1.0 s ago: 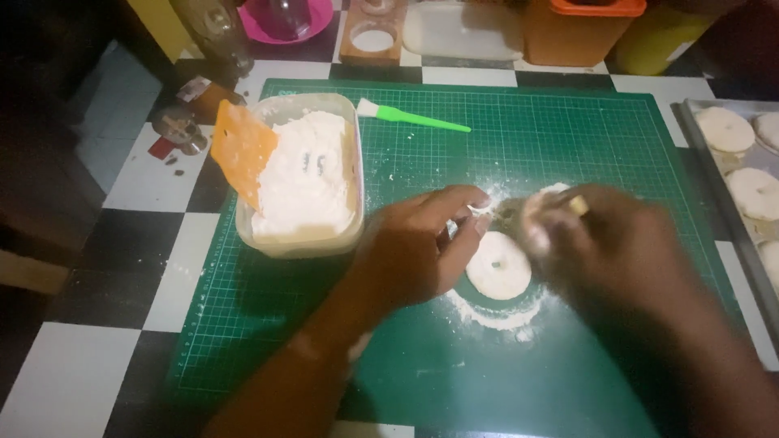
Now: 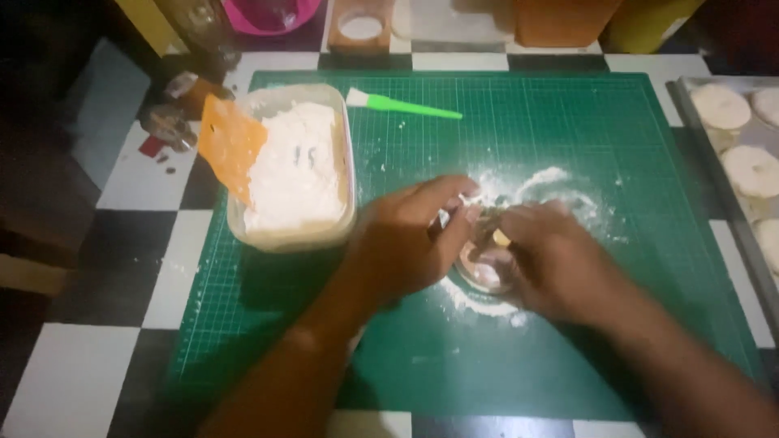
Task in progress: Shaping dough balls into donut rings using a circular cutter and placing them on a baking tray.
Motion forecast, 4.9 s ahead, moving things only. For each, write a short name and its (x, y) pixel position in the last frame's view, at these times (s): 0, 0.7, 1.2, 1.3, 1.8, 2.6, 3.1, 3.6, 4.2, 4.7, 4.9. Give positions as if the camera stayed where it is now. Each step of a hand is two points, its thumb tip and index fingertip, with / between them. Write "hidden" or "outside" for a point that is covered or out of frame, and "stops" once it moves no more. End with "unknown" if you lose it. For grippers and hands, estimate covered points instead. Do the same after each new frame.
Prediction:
round wooden dough press with handle: (487, 258) (482, 262) (528, 173) (546, 164) (523, 229) (546, 203) (552, 194) stops
dough ring: (489, 260) (489, 260) (489, 260) (489, 260) (489, 260) (489, 260) (486, 261) (504, 215) (482, 244) (483, 255) (478, 250)
right hand: (487, 261)/(482, 259) (478, 266)/(480, 263) (538, 198)/(548, 195) (548, 192)/(557, 191) (527, 227)/(511, 225) (546, 190)/(551, 186) (493, 266)/(487, 239) (525, 259)/(514, 226) (502, 280)/(510, 276) (499, 275)/(504, 276) (489, 283)/(495, 279)

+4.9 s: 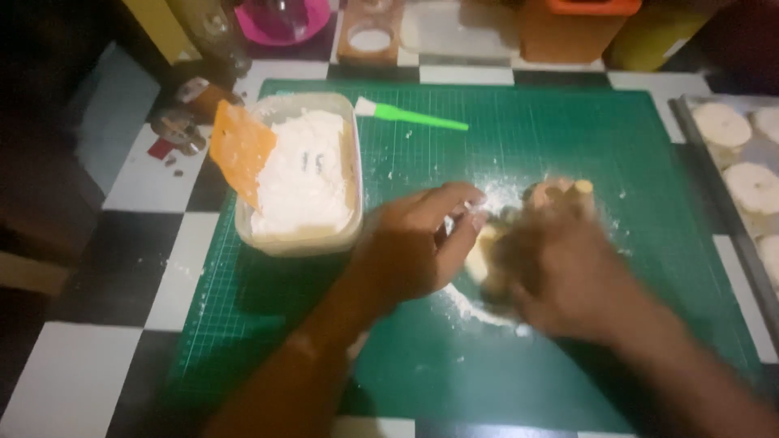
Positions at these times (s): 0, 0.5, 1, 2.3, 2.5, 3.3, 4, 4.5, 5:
round wooden dough press with handle: (561, 198) (561, 198) (561, 198) (561, 198) (561, 198) (561, 198) (561, 198) (538, 209) (492, 255)
right hand: (497, 286)/(502, 282) (509, 283)/(506, 270) (503, 284)/(503, 273) (505, 291)/(517, 284) (497, 298)/(522, 284) (494, 301)/(508, 285) (511, 286)/(499, 249) (527, 193)/(515, 234) (492, 260)/(492, 252)

